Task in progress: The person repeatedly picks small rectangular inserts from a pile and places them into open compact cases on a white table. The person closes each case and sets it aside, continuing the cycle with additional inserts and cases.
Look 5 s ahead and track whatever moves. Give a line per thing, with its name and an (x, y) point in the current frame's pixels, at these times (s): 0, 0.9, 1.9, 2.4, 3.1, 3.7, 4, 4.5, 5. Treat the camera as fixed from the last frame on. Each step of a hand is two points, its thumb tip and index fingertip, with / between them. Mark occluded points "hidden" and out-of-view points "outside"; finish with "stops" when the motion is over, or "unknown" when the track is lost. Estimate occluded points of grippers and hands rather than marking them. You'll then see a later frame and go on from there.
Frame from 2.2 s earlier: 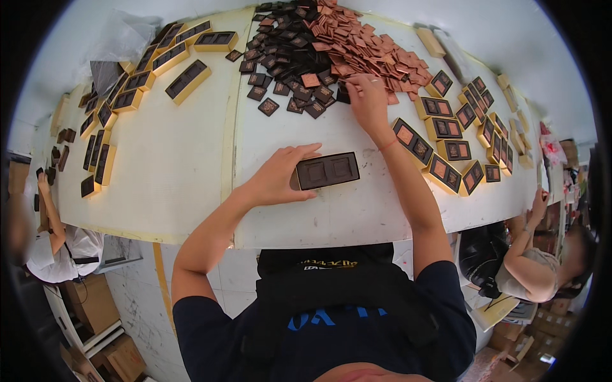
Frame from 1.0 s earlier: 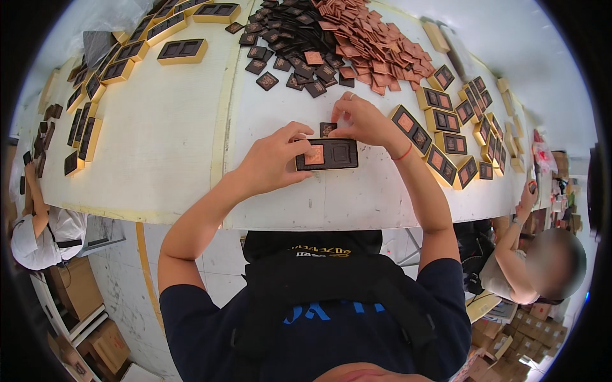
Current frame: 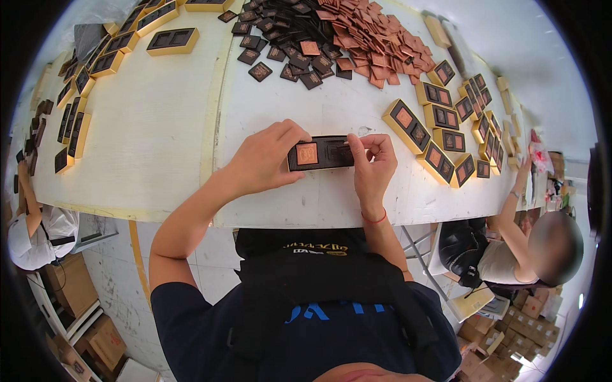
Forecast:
gold box with black two-slot tray: (321, 153) (332, 156) (370, 173) stops
gold box with black two-slot tray: (172, 41) (172, 41) (305, 128) (304, 127) (305, 130) (315, 128) (314, 128) (311, 128) (318, 134)
copper square insert: (307, 154) (322, 158) (364, 172) stops
black square insert with gold emblem: (344, 150) (346, 159) (386, 176) stops
black square insert with gold emblem: hidden hidden (332, 90) (301, 122) (297, 134) (302, 130) (302, 129) (300, 130) (306, 137)
copper square insert: hidden hidden hidden hidden hidden (352, 64) (351, 79) (328, 125) (332, 131)
left hand: (299, 175)/(305, 142) (258, 88)/(246, 63) (289, 146)/(290, 100) (296, 150)/(295, 99) (295, 152)/(301, 119) (292, 152)/(298, 140) (291, 152)/(298, 140) (293, 153)/(300, 141) (213, 53)/(210, 39)
right hand: (350, 138)/(358, 144) (346, 174)/(346, 160) (331, 105)/(332, 83) (310, 133)/(303, 121) (308, 127)/(302, 120) (359, 64)/(354, 64) (359, 78)/(354, 73) (333, 127)/(344, 119) (333, 163)/(325, 139)

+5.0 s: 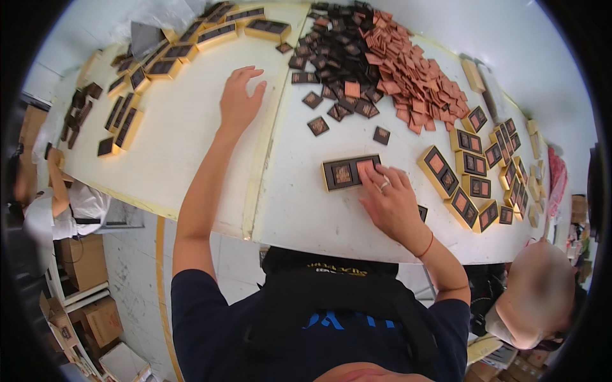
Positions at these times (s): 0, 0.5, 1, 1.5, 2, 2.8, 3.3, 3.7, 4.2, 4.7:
gold box with black two-slot tray: (352, 172) (318, 208) stops
gold box with black two-slot tray: (268, 29) (268, 29) (266, 25) (246, 89) (293, 159) (284, 163) (285, 163) (281, 163) stops
black square insert with gold emblem: (341, 174) (312, 218) stops
copper square insert: (365, 170) (326, 195) (326, 195) (326, 195) (326, 195) (326, 195) (326, 195) (326, 195) (326, 195) hidden
black square insert with gold emblem: (382, 136) (375, 127) (363, 146) (325, 131) (297, 156) (296, 161) (296, 160) (297, 162) hidden hidden
copper square insert: hidden hidden hidden hidden hidden hidden (405, 90) (303, 149) (278, 154) (269, 161)
left hand: (260, 84)/(257, 70) (249, 73)/(254, 60) (250, 40)/(269, 13) (251, 109)/(244, 78) (295, 175)/(285, 137) (275, 183)/(274, 140) (275, 182)/(276, 137) (270, 183)/(272, 134) (274, 184)/(275, 135) (276, 183)/(275, 135)
right hand: (363, 199)/(358, 177) (378, 136)/(379, 122) (372, 149)/(364, 138) (330, 136)/(326, 129) (308, 174)/(301, 163) (367, 103)/(374, 90) (406, 89)/(408, 89) (314, 136)/(312, 136) (285, 155)/(283, 144) (278, 158)/(292, 161)

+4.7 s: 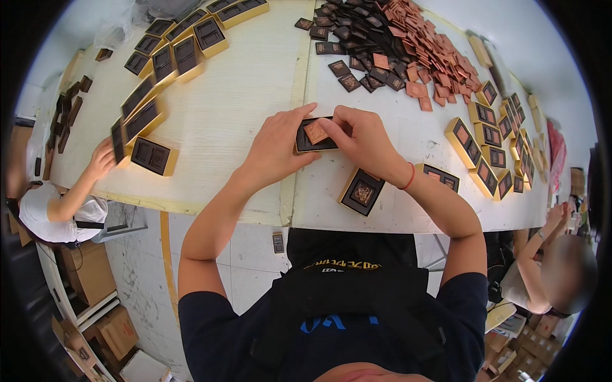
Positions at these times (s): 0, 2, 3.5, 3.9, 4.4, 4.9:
gold box with black two-slot tray: (438, 179) (478, 155) stops
gold box with black two-slot tray: (364, 188) (479, 180) stops
gold box with black two-slot tray: (323, 134) (480, 135) stops
gold box with black two-slot tray: (153, 156) (153, 156) (370, 148) (373, 148) (379, 150) (380, 153)
black square insert with gold emblem: (448, 183) (483, 160) stops
black square insert with gold emblem: (361, 193) (476, 174) stops
copper square insert: (317, 132) (474, 128) (481, 128) stops
copper square insert: hidden hidden (415, 112) (386, 151) stops
black square insert with gold emblem: hidden (348, 82) (348, 82) (348, 82) (341, 83) (344, 95)
left hand: (315, 157)/(315, 105) (455, 188)/(472, 154) (370, 170)/(371, 132) (379, 172)/(376, 125) (346, 88)/(342, 69) (341, 108)/(344, 91)
right hand: (323, 129)/(336, 133) (482, 189)/(508, 178) (415, 116)/(416, 105) (392, 154)/(389, 143) (397, 161)/(392, 153) (385, 164)/(392, 151)

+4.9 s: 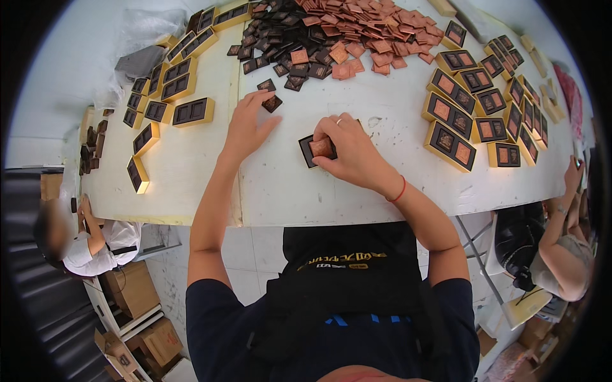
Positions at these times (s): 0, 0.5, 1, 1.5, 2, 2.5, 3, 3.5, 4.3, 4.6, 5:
gold box with black two-slot tray: (327, 145) (327, 139) (326, 144) (331, 146) (339, 148) (337, 168) stops
gold box with black two-slot tray: (193, 112) (193, 112) (193, 112) (193, 112) (193, 112) (193, 112) (224, 98) (267, 108) (276, 112) (267, 113) (267, 124)
copper square insert: (320, 147) (324, 137) (325, 141) (324, 143) (328, 144) (323, 167) (318, 168) stops
black square insert with gold emblem: (272, 103) (276, 121) (295, 137) (297, 135) (366, 146) (352, 171) stops
black square insert with gold emblem: (267, 86) (267, 86) (267, 86) (267, 86) (267, 86) (267, 86) (269, 86) (254, 110) (263, 115) (261, 113) (254, 130)
copper square insert: hidden hidden hidden hidden hidden hidden hidden hidden (317, 46) (275, 109) (276, 117)
left hand: (275, 115)/(274, 98) (283, 124)/(277, 111) (301, 147)/(310, 119) (306, 146)/(294, 111) (325, 165)/(328, 149) (249, 101)/(236, 84) (221, 117)/(204, 93) (262, 128)/(254, 100) (263, 115)/(259, 107) (263, 116)/(259, 108) (242, 110)/(235, 102)
right hand: (319, 156)/(318, 141) (323, 137)/(336, 139) (329, 144)/(334, 135) (330, 163)/(332, 135) (367, 150)/(362, 137) (357, 192)/(355, 175) (283, 87)/(276, 85) (264, 106)/(261, 99) (309, 52)/(308, 50) (281, 113)/(274, 108) (306, 131)/(280, 125)

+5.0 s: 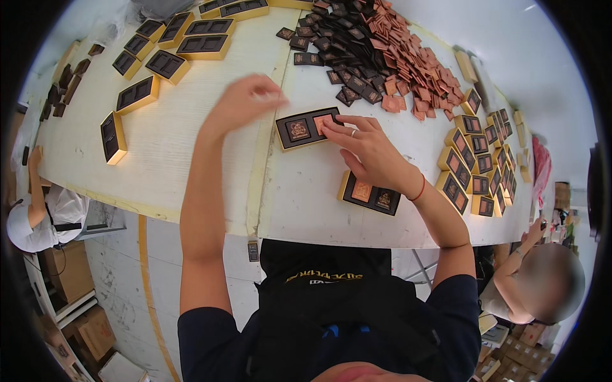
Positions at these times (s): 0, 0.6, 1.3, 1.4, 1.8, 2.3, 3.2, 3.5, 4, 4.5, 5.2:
gold box with black two-slot tray: (310, 128) (309, 153) (309, 153) (309, 153) (309, 153) (309, 153) (307, 159) (324, 172) (328, 171) (329, 173) (332, 174)
gold box with black two-slot tray: (167, 66) (186, 70) (285, 104) (288, 101) (289, 97) (297, 98) (294, 114) (317, 139) (315, 140) (322, 139) (325, 140)
black square insert with gold emblem: (297, 130) (291, 160) (291, 160) (291, 160) (291, 160) (291, 160) (295, 164) (312, 176) (313, 178) (317, 179) (320, 179)
copper square insert: (323, 124) (323, 148) (323, 148) (323, 148) (323, 148) (323, 148) (323, 148) (323, 148) (323, 148) (343, 168) (347, 170)
black square insert with gold emblem: hidden (364, 90) (328, 87) (314, 87) (286, 96) (285, 100) (280, 115) (302, 144) (300, 144) (304, 144) (309, 144)
copper square insert: hidden hidden hidden hidden hidden hidden hidden hidden (392, 103) (363, 115) (351, 129)
left hand: (278, 102)/(270, 89) (211, 69)/(198, 68) (274, 120)/(279, 77) (278, 122)/(278, 82) (285, 114)/(282, 88) (285, 105)/(284, 92) (278, 121)/(276, 106) (304, 152)/(294, 131) (303, 124)/(289, 117) (315, 176)/(327, 116) (319, 164)/(322, 108)
right hand: (347, 149)/(325, 135) (363, 94)/(363, 78) (335, 86)/(330, 80) (319, 89)/(317, 83) (293, 91)/(288, 86) (311, 113)/(303, 107) (315, 186)/(299, 167) (333, 198)/(317, 183) (389, 111)/(392, 99) (368, 116)/(363, 110) (361, 137)/(353, 126)

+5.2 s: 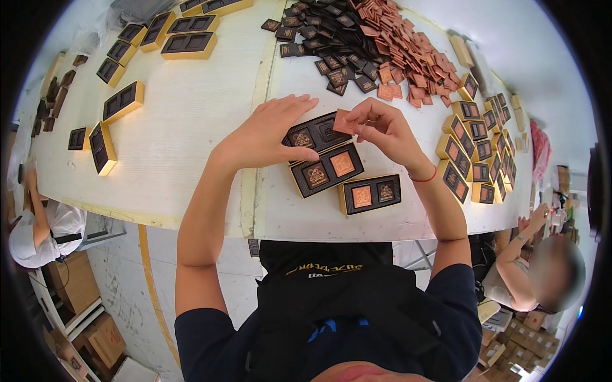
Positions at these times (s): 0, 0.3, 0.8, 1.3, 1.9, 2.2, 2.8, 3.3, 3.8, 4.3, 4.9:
gold box with black two-slot tray: (455, 156) (455, 156) (455, 156) (455, 156) (455, 156) (455, 156) (455, 156) (455, 156) (468, 137) (479, 145) (479, 145)
gold box with black two-slot tray: (453, 181) (453, 181) (453, 181) (453, 181) (453, 181) (453, 181) (453, 181) (453, 181) (483, 173) (493, 179) (493, 179)
gold box with black two-slot tray: (460, 135) (460, 135) (460, 135) (460, 135) (460, 135) (460, 135) (460, 135) (460, 135) (464, 118) stops
gold box with black two-slot tray: (371, 194) (371, 194) (371, 194) (371, 194) (371, 194) (364, 203) (415, 231) (456, 215) (466, 195) (473, 196) (484, 202)
gold box with black two-slot tray: (327, 169) (327, 169) (327, 169) (327, 169) (330, 171) (324, 173) (404, 210) (447, 198) (465, 182) (471, 184) (471, 184)
gold box with black two-slot tray: (318, 135) (318, 135) (316, 136) (316, 138) (320, 137) (323, 138) (417, 180) (457, 176) (472, 163) (478, 165) (478, 165)
gold box with black two-slot tray: (188, 45) (188, 45) (188, 45) (188, 45) (188, 45) (188, 45) (188, 45) (188, 45) (188, 45) (188, 45) (274, 70)
black square insert with gold emblem: (451, 178) (451, 178) (451, 178) (451, 178) (451, 178) (451, 178) (451, 178) (451, 178) (484, 173) (490, 177) (490, 177)
copper square insert: (461, 190) (461, 190) (461, 190) (461, 190) (461, 190) (461, 190) (461, 190) (461, 190) (489, 178) (497, 180) (497, 180)
black square insert with gold emblem: (467, 142) (467, 142) (467, 142) (467, 142) (467, 142) (467, 142) (467, 142) (467, 142) (472, 121) stops
copper square insert: (458, 129) (458, 129) (458, 129) (458, 129) (458, 129) (458, 129) (458, 129) (458, 129) (459, 116) (462, 120) (462, 120)
copper square insert: (361, 196) (361, 196) (361, 196) (361, 196) (361, 196) (367, 206) (414, 236) (454, 219) (462, 198) (470, 198) (480, 204)
black square insert with gold emblem: (385, 192) (385, 192) (385, 192) (385, 192) (385, 192) (400, 205) (422, 226) (458, 212) (472, 193) (480, 192) (490, 201)
black square insert with gold emblem: (315, 175) (315, 175) (315, 175) (315, 175) (317, 175) (314, 175) (389, 213) (439, 200) (462, 185) (472, 188) (472, 188)
copper square insert: (342, 163) (342, 163) (342, 163) (342, 163) (344, 166) (369, 182) (408, 207) (449, 196) (466, 179) (479, 184) (479, 184)
black square insert with gold emblem: (301, 139) (302, 143) (301, 142) (301, 139) (303, 141) (306, 145) hidden hidden hidden (473, 165) (473, 165)
copper square insert: (345, 121) (341, 119) (326, 126) (333, 122) (329, 133) (326, 136) (409, 176) (449, 170) (466, 157) (479, 162) (479, 162)
left hand: (313, 159)/(313, 100) (311, 140)/(309, 98) (311, 143)/(312, 107) (307, 157)/(313, 107) (309, 179)/(320, 109) (306, 194)/(326, 121) (382, 235)/(406, 185) (427, 216)/(446, 171) (450, 197)/(463, 159) (439, 129)/(433, 95) (272, 110)/(271, 83)
right hand: (356, 129)/(347, 118) (351, 129)/(340, 118) (349, 123)/(341, 108) (336, 119)/(337, 108) (352, 129)/(358, 121) (331, 171)/(333, 133) (394, 231)/(414, 211) (439, 209)/(479, 206) (460, 189)/(490, 182) (496, 195)/(504, 188) (406, 105)/(413, 96)

